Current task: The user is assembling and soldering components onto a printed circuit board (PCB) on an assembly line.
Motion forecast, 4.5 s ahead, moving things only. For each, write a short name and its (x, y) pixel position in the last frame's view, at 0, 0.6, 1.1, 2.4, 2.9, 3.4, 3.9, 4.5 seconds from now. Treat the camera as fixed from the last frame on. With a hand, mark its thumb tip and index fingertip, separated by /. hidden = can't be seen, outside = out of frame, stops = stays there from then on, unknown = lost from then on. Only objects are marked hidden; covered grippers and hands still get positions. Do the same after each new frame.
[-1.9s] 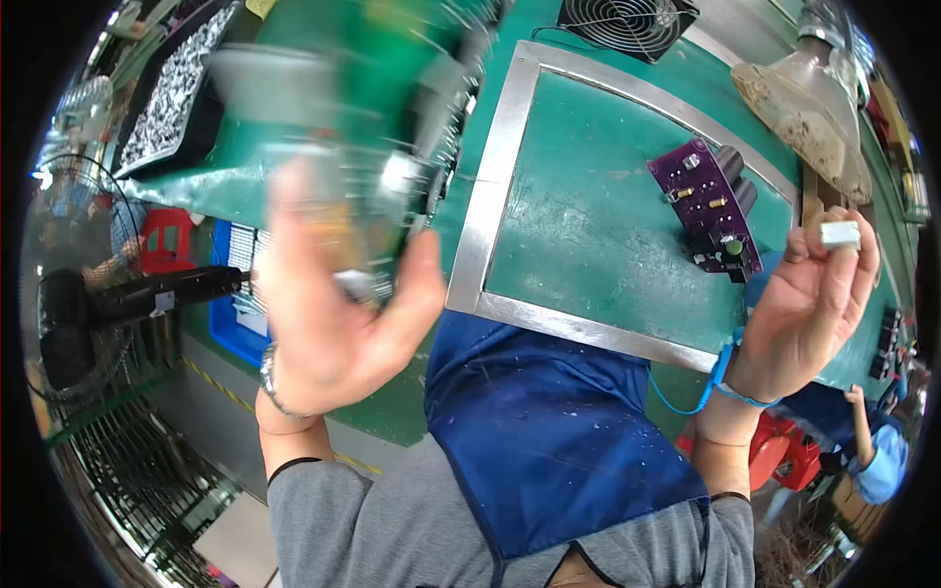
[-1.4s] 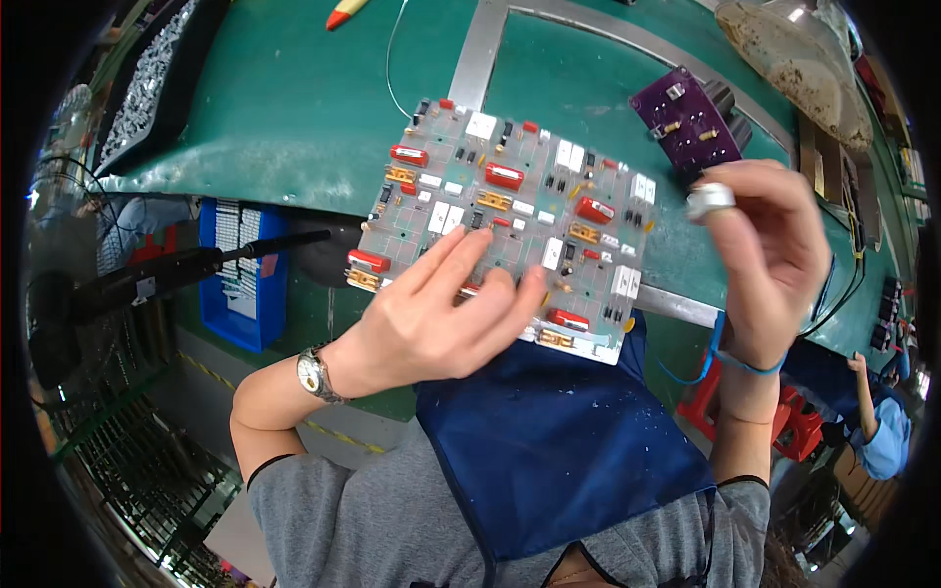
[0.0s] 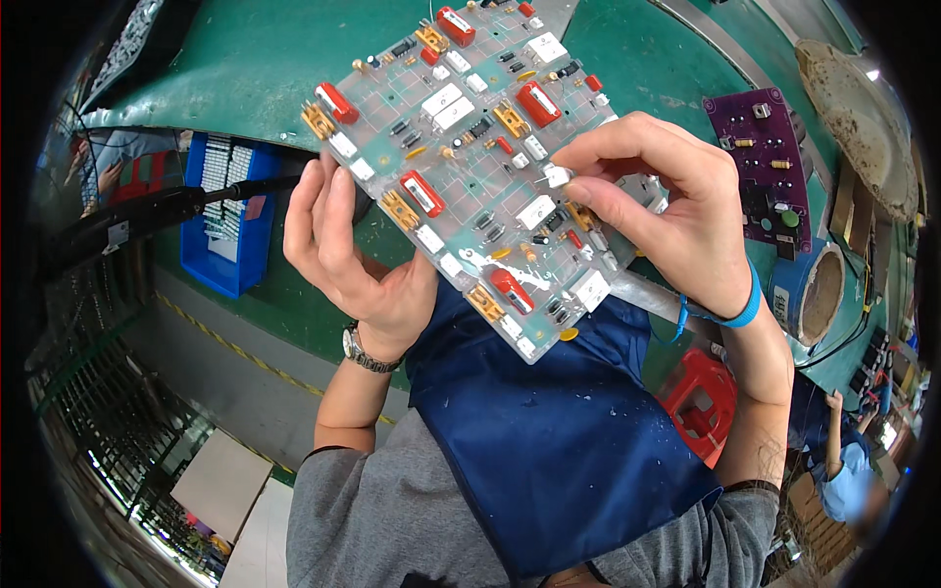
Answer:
large green circuit board panel: (478, 176) (487, 172) (462, 166) (482, 173) stops
small white block component: (557, 175) (560, 170) (528, 176) (535, 197) (533, 200) (531, 203) (534, 204) (539, 195)
left hand: (445, 205)/(349, 168) (465, 202)/(391, 162) (443, 199)/(369, 160) (463, 207)/(384, 161) (460, 205)/(382, 160) (458, 204)/(387, 161) (465, 206)/(391, 160) (454, 202)/(386, 159)
right hand: (577, 190)/(572, 160) (586, 180)/(573, 148) (567, 183)/(550, 154) (568, 197)/(555, 177) (562, 196)/(553, 180) (561, 198)/(554, 185) (569, 200)/(558, 185) (601, 337)/(609, 178)

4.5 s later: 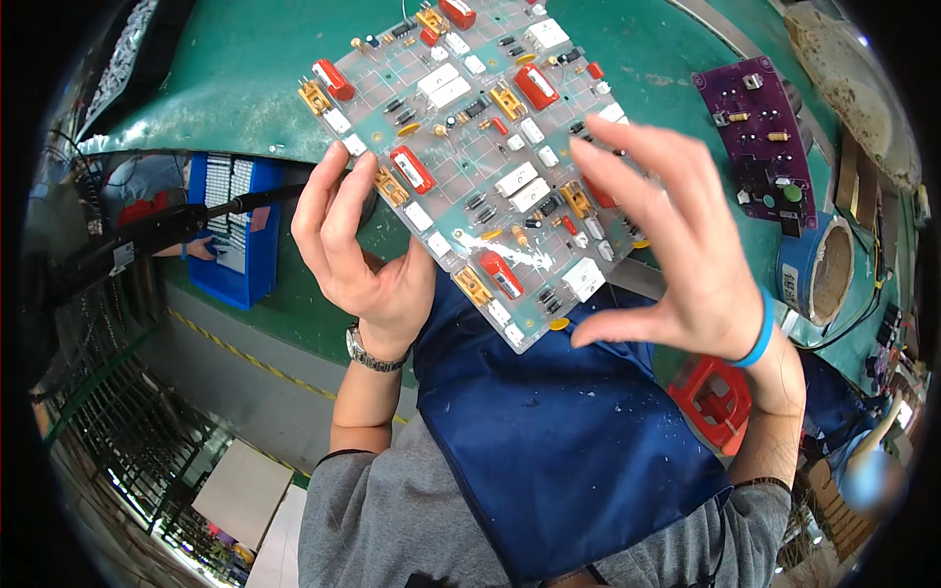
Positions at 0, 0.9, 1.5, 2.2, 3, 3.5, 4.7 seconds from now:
large green circuit board panel: (468, 165) (537, 158) outside (423, 230) (589, 240) (593, 239) (585, 241)
thin solder wire: hidden outside outside outside (533, 102) (504, 136) (490, 25)
left hand: (437, 194)/(361, 157) (468, 203)/(528, 166) (363, 108)/outside (347, 244)/(364, 198) (572, 219)/(573, 194) (571, 198)/(573, 180) (538, 223)/(534, 173)
right hand: (594, 325)/(587, 155) (623, 285)/(622, 217) unknown

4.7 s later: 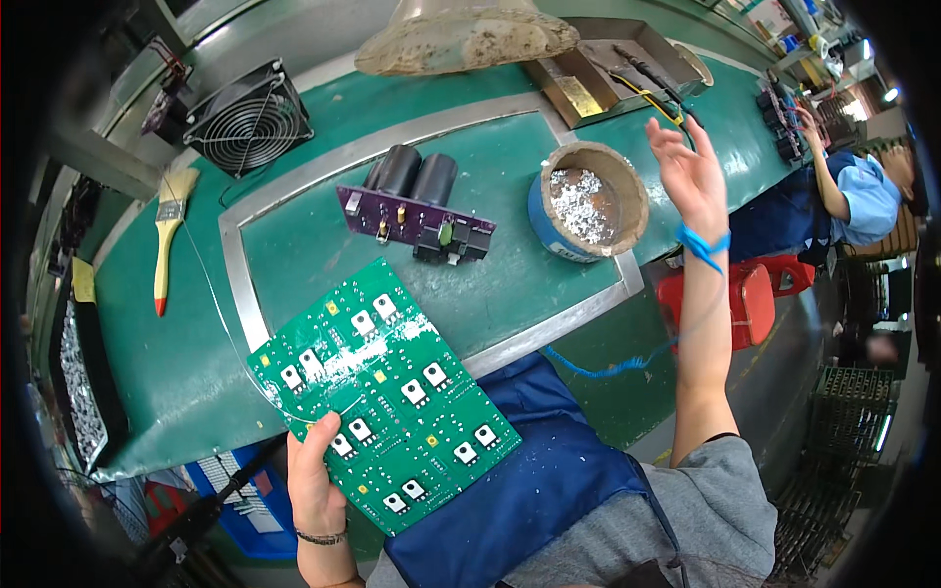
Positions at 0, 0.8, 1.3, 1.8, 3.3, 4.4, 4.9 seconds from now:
large green circuit board panel: (382, 394) (394, 387) (385, 397) (385, 396) (382, 393) (347, 360) (343, 364)
thin solder wire: (235, 345) (289, 393) (275, 403) (274, 401) (278, 396) (255, 351) (302, 365)
black and yellow soldering iron: (659, 100) (725, 210) (487, 396) (473, 390) (464, 383) (462, 346) (417, 355)
left hand: (334, 416)/(330, 380) (352, 394)/(357, 365) (350, 406)/(357, 380) (350, 404)/(357, 379) (329, 395)/(352, 380) (275, 353)/(311, 355) (289, 373)/(285, 359)
right hand: (689, 119)/(650, 120) (772, 256)/(753, 210) (534, 407)/(515, 381) (517, 397)/(495, 377) (520, 406)/(504, 371) (517, 364)/(508, 333) (467, 364)/(445, 342)

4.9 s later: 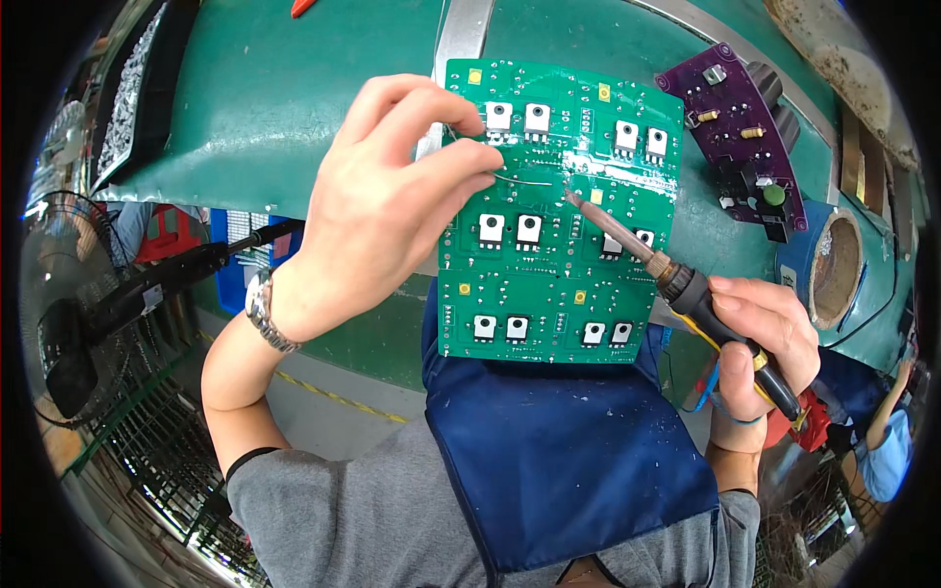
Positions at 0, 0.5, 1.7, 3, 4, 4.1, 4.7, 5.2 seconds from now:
large green circuit board panel: (556, 213) (556, 213) (556, 213) (559, 234) (497, 281) (497, 281) (504, 270) (495, 285)
thin solder wire: (515, 181) (384, 75) (305, 112) (362, 8) stops
black and yellow soldering iron: (687, 291) (665, 271) (652, 279) (883, 222) (896, 244) stops
left hand: (465, 172)/(482, 154) (447, 191)/(455, 177) (421, 220)/(439, 195) (449, 254)/(462, 212) (342, 379)/(377, 285) (345, 383)/(377, 286) (380, 434)/(387, 301) (344, 414)/(363, 287)
right hand: (721, 342)/(719, 302) (704, 318)/(698, 281) (692, 325)/(684, 287) (893, 251)/(878, 228) (712, 255)/(659, 196) (714, 254)/(660, 194) (723, 252)/(674, 191) (714, 250)/(657, 193)

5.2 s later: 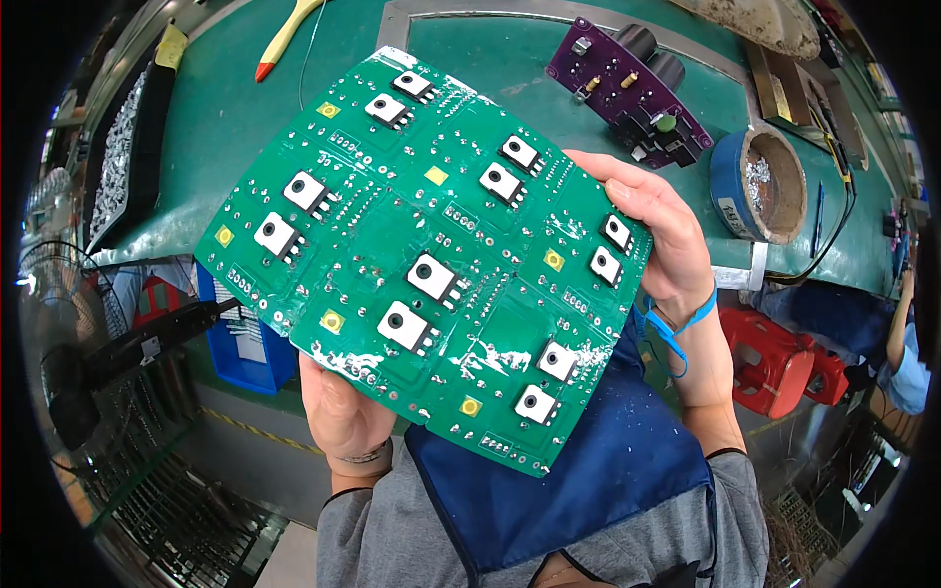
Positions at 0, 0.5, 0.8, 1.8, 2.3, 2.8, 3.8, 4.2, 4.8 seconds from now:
large green circuit board panel: (429, 257) (435, 268) (443, 265) (448, 177) stops
thin solder wire: (306, 66) (306, 66) (306, 66) (306, 66) (276, 67) (246, 70) (350, 14) stops
black and yellow soldering iron: (834, 143) (834, 143) (834, 143) (834, 143) (834, 143) (842, 116) (864, 130) (853, 124) (854, 133)
left hand: (313, 385)/(329, 289) (298, 354)/(324, 274) (292, 314)/(323, 257) (305, 133)/(310, 108) (294, 133)/(296, 126) (362, 147)/(363, 134) outside outside outside
right hand: (615, 183)/(558, 157) (613, 188)/(554, 166) (613, 200)/(559, 170) (680, 260)/(681, 216) (845, 170)/(823, 157) (849, 166)/(841, 157) (854, 184)/(842, 153) (853, 203)/(845, 172) (858, 207)/(847, 174)

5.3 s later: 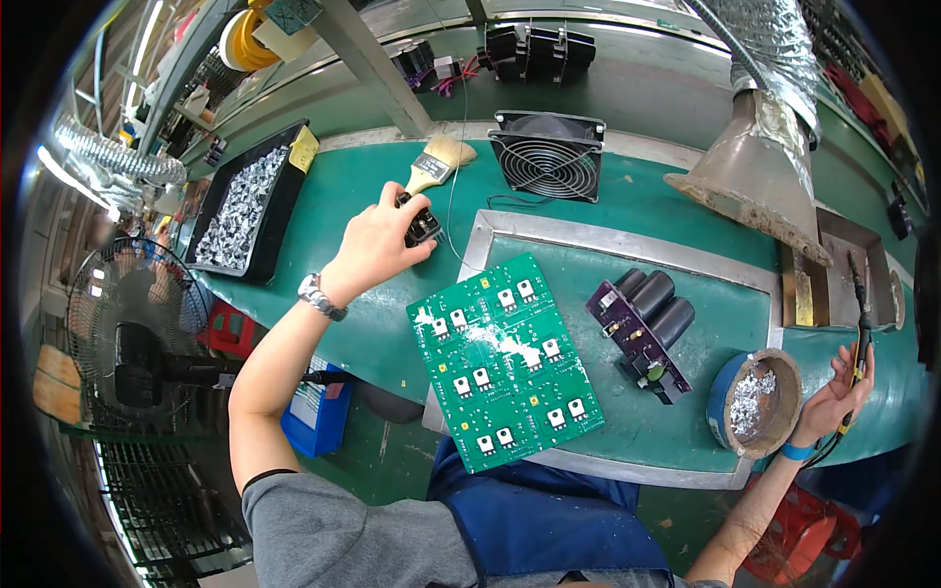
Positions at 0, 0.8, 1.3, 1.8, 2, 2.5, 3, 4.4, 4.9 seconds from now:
stack of purple capacitor boards: (537, 54) (565, 58) (571, 67) (585, 75) (587, 61) (434, 112) (384, 172) hidden hidden
left hand: (429, 242)/(421, 207) (595, 53)/(548, 43) (565, 68)/(550, 52) (574, 82)/(570, 54) (569, 65)/(565, 64) (355, 153)/(391, 113) (301, 222)/(338, 148) unknown
right hand: (868, 383)/(869, 347) (863, 401)/(865, 366) (860, 406)/(864, 371) (860, 399)/(863, 364) (859, 399)/(861, 365) (864, 381)/(863, 347) (861, 369)/(861, 338) (870, 360)/(868, 349) (862, 333)/(848, 323)

